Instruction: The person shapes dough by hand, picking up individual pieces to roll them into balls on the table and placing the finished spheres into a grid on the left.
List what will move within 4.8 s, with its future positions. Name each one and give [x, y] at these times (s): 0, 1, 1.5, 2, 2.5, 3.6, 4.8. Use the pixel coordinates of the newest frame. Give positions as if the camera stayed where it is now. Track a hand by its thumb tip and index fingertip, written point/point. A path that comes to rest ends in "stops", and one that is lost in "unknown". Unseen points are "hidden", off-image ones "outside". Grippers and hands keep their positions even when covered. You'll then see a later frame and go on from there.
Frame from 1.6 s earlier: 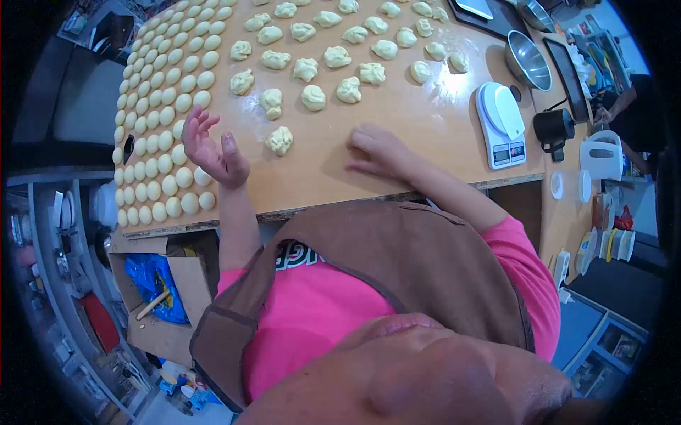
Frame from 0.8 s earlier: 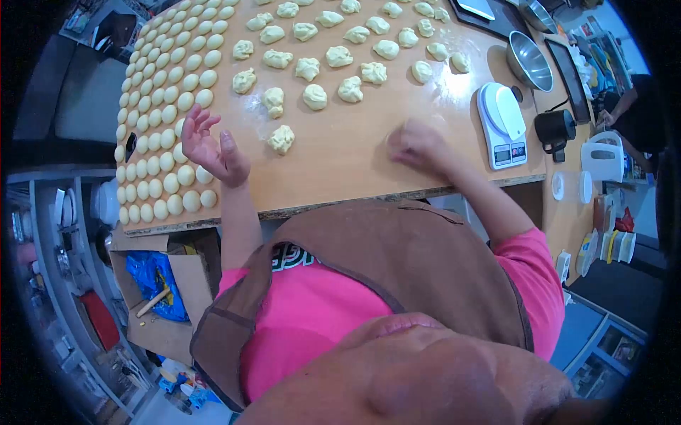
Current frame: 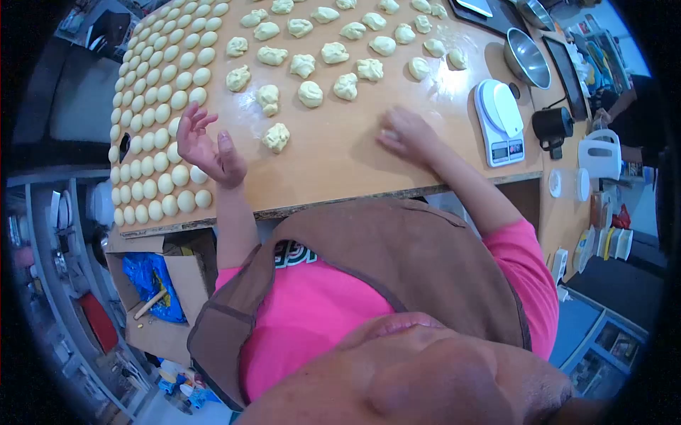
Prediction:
smooth dough ball: hidden [386, 132] [389, 136] [392, 140] [360, 155] hidden hidden
left hand: [222, 128]/[182, 116] [224, 121]/[188, 107] [226, 120]/[191, 106] [226, 119]/[191, 105] [225, 121]/[188, 107] [228, 120]/[193, 105] [228, 120]/[194, 104]
right hand: [379, 137]/[385, 126] [371, 143]/[380, 127] [373, 165]/[376, 142] [403, 122]/[401, 97] [364, 162]/[355, 142] [346, 180]/[348, 166] [350, 154]/[355, 139]

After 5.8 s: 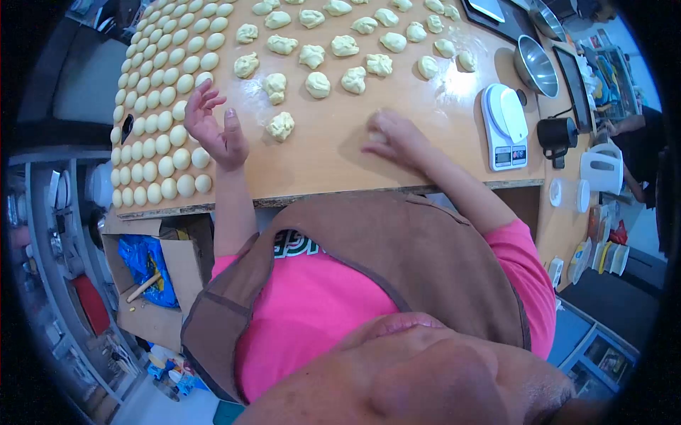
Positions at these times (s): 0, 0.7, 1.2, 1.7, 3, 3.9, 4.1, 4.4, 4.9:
smooth dough ball: [378, 136] [382, 137] [358, 144] [382, 151] [365, 147] [370, 135] [370, 130] [374, 139] [385, 133]
left hand: [230, 105]/[195, 89] [229, 105]/[195, 90] [246, 105]/[213, 85] [238, 104]/[205, 86] [357, 145]/[360, 119] [348, 126]/[366, 112] [359, 132]/[359, 101] [366, 144]/[362, 98] [370, 133]/[366, 100]
right hand: [363, 149]/[370, 131] [367, 154]/[369, 131] [357, 157]/[354, 133] [369, 165]/[366, 139] [382, 150]/[375, 138] [386, 135]/[379, 129] [386, 136]/[381, 129] [385, 136]/[387, 127] [395, 134]/[390, 126]

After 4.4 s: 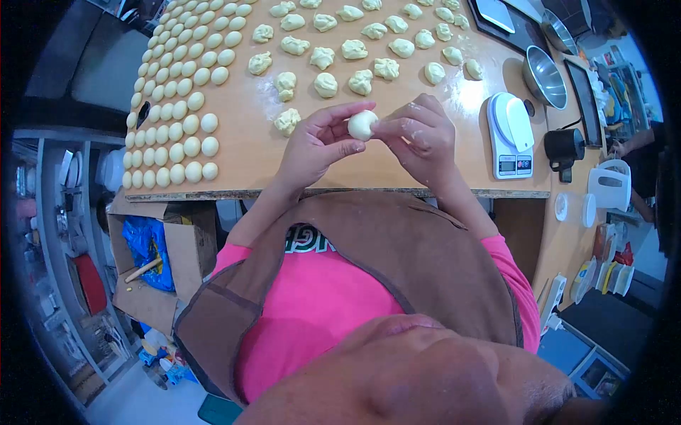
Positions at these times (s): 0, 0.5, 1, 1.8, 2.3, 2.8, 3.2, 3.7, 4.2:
smooth dough ball: [363, 125] [371, 118] [361, 116] [357, 122] [210, 94] stops
pale yellow dough piece: [260, 63] [260, 63] [260, 63] [260, 63] [260, 63] [260, 63] [263, 61] [376, 88] hidden
left hand: [361, 137]/[361, 94] [366, 127]/[366, 96] [355, 124]/[354, 91] [349, 132]/[352, 96] [219, 98]/[209, 75] [220, 97]/[211, 73] [264, 67]/[263, 47] [357, 89]/[365, 70] [301, 111]/[269, 47]
right hand: [381, 130]/[381, 120] [391, 129]/[385, 120] [382, 127]/[377, 120] [377, 111]/[377, 102] [408, 78]/[413, 67] [409, 79]/[415, 67] [406, 82]/[411, 70] [419, 77]/[425, 68] [370, 167]/[353, 138]

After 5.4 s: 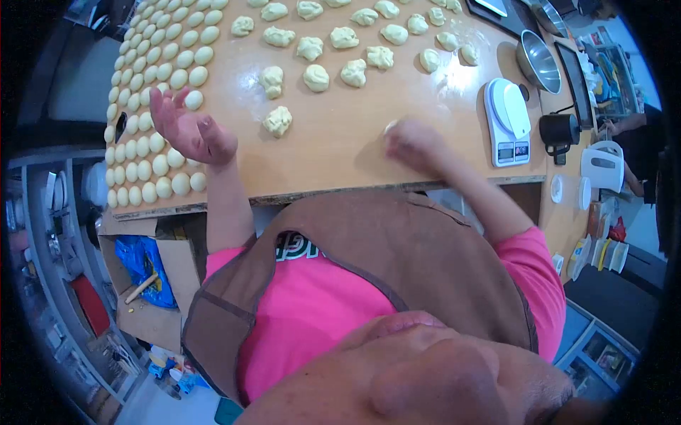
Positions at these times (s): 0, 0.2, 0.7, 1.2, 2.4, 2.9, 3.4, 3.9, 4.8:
left hand: [203, 114]/[164, 95] [211, 111]/[173, 91] [211, 102]/[173, 79] [216, 100]/[182, 77] [224, 95]/[192, 71] [223, 98]/[191, 72] [229, 94]/[196, 71] [224, 93]/[189, 72] [233, 89]/[202, 65]
right hand: [380, 149]/[381, 137] [356, 132]/[358, 120] [379, 146]/[386, 138] [369, 117]/[371, 106] [428, 118]/[435, 88] [385, 129]/[370, 110] [362, 138]/[365, 128] [383, 131]/[389, 128] [372, 141]/[384, 131]

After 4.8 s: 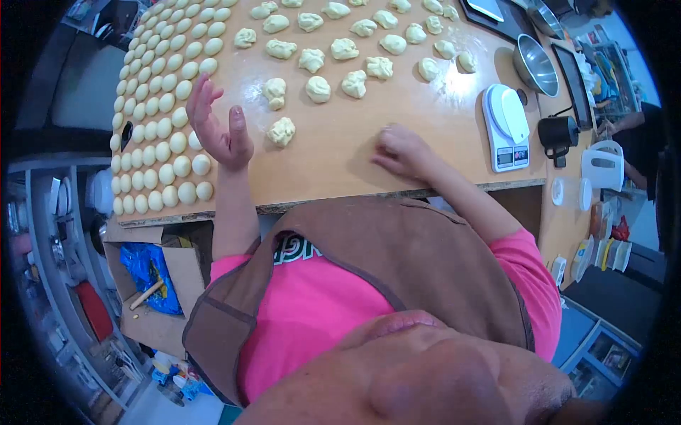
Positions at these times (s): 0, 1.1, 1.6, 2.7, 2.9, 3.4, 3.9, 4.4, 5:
pale yellow dough piece: hidden hidden [403, 141] [404, 132] [398, 149] [405, 134] [390, 134] [405, 143] [388, 130]
left hand: [238, 102]/[209, 79] [235, 105]/[208, 83] [234, 102]/[207, 81] [246, 104]/[224, 83] [249, 105]/[231, 82] [242, 101]/[223, 82] [253, 98]/[239, 79] [251, 95]/[239, 77] [268, 99]/[260, 79]
right hand: [373, 151]/[384, 140] [376, 138]/[387, 126] [385, 145]/[396, 132] [391, 147]/[398, 122] [386, 162]/[388, 136] [391, 148]/[396, 124] [380, 147]/[383, 121] [392, 159]/[394, 133] [375, 146]/[380, 118]

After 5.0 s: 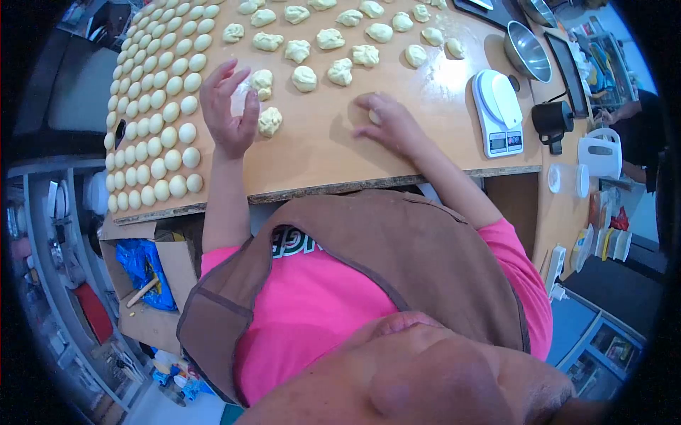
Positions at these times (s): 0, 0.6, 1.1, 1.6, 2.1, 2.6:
pale yellow dough piece: [376, 116] [374, 130] [355, 132] [343, 105] outside outside
left hand: [251, 87]/[243, 67] [332, 118]/[353, 95] [344, 129]/[356, 104] [327, 99]/[337, 77] outside outside
right hand: [362, 132]/[365, 103] [367, 149]/[389, 116] [377, 134]/[371, 120] [382, 101]/[386, 89] [377, 83]/[400, 54] [372, 80]/[396, 51]

